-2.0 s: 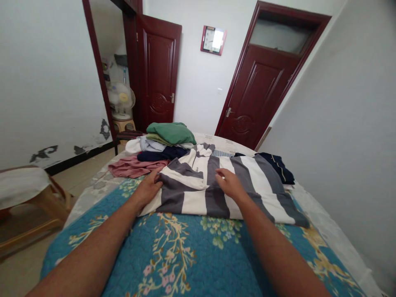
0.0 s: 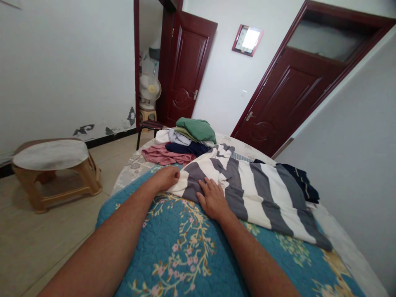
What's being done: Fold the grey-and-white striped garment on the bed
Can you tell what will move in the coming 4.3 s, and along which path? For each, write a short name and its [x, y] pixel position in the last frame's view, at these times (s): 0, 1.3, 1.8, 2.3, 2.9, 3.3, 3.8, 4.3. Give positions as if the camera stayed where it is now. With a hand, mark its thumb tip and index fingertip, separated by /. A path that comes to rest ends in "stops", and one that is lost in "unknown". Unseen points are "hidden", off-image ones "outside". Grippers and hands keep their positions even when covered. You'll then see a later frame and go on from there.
grey-and-white striped garment: [238, 190] [236, 185] [234, 185] [237, 185] [240, 185] [240, 191] [238, 205] [232, 201]
left hand: [177, 180]/[178, 180] [192, 164]/[187, 166] [190, 166]/[183, 164] unknown
right hand: [198, 194]/[199, 181] [260, 193]/[258, 193] [259, 195]/[260, 187] [306, 239]/[296, 227] [310, 230]/[300, 227] [324, 254]/[314, 251] [337, 282]/[321, 269] [283, 225]/[277, 219]

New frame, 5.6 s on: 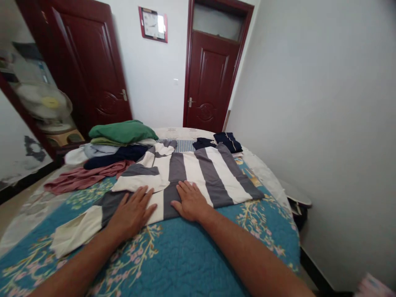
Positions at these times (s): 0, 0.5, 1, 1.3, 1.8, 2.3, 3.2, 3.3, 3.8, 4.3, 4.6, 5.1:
right hand: [172, 203]/[178, 186] [236, 183]/[240, 175] [207, 187]/[210, 174] [180, 201]/[183, 185] [235, 184]/[237, 176] [236, 183]/[237, 176] [228, 183]/[228, 180] [211, 182]/[209, 176] [154, 191]/[151, 186] stops

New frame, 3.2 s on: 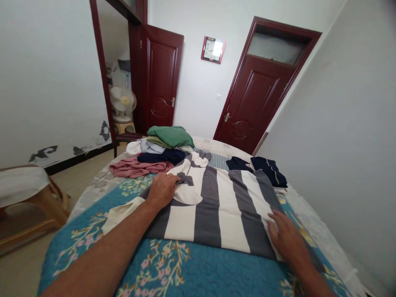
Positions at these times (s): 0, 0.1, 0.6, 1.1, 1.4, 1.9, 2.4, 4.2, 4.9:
left hand: [174, 185]/[179, 181] [175, 190]/[182, 189] [170, 180]/[172, 177] [171, 173]/[170, 176] [161, 166]/[161, 169] [163, 171]/[163, 168] [163, 170]/[159, 172] [133, 187]/[133, 183] [155, 187]/[154, 191]
right hand: [268, 223]/[266, 216] [248, 213]/[245, 205] [187, 200]/[184, 194] [188, 200]/[184, 193] [188, 200]/[185, 193] [188, 200]/[184, 194] [188, 201]/[184, 194] [189, 201]/[185, 195] [190, 199]/[188, 193]

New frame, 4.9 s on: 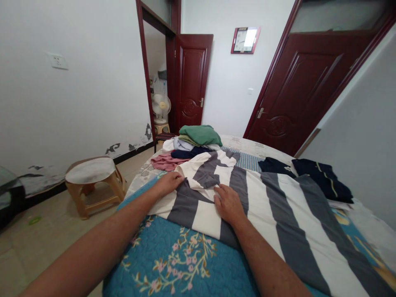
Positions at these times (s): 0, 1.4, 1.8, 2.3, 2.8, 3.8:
left hand: [185, 179]/[184, 183] [172, 200]/[167, 197] [175, 192]/[168, 196] [181, 183]/[180, 182] unknown
right hand: [216, 195]/[214, 189] [217, 196]/[214, 190] [216, 195]/[214, 189] [217, 195]/[216, 187] [218, 195]/[216, 187] [225, 189]/[229, 181]

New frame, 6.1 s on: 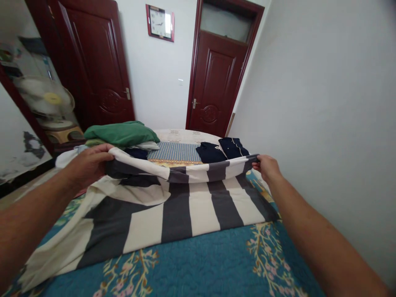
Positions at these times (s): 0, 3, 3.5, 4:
grey-and-white striped garment: [178, 194] [177, 206] [178, 212] [176, 215]
right hand: [256, 157]/[257, 157] [266, 187]/[263, 188] [266, 195]/[262, 195] unknown

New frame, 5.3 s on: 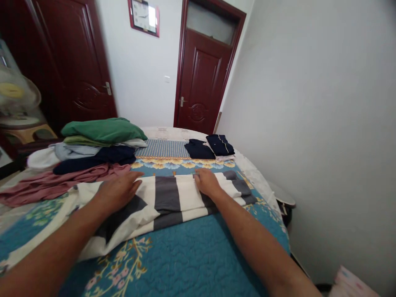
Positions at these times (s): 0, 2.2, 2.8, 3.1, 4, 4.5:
left hand: [139, 182]/[142, 175] [159, 192]/[158, 180] [160, 192]/[158, 179] [162, 195]/[158, 179] [157, 189]/[144, 178] [157, 189]/[142, 178]
right hand: [196, 176]/[195, 171] [232, 170]/[235, 167] [239, 175]/[239, 174] [187, 181]/[185, 174] [223, 174]/[226, 169] [180, 186]/[180, 174]

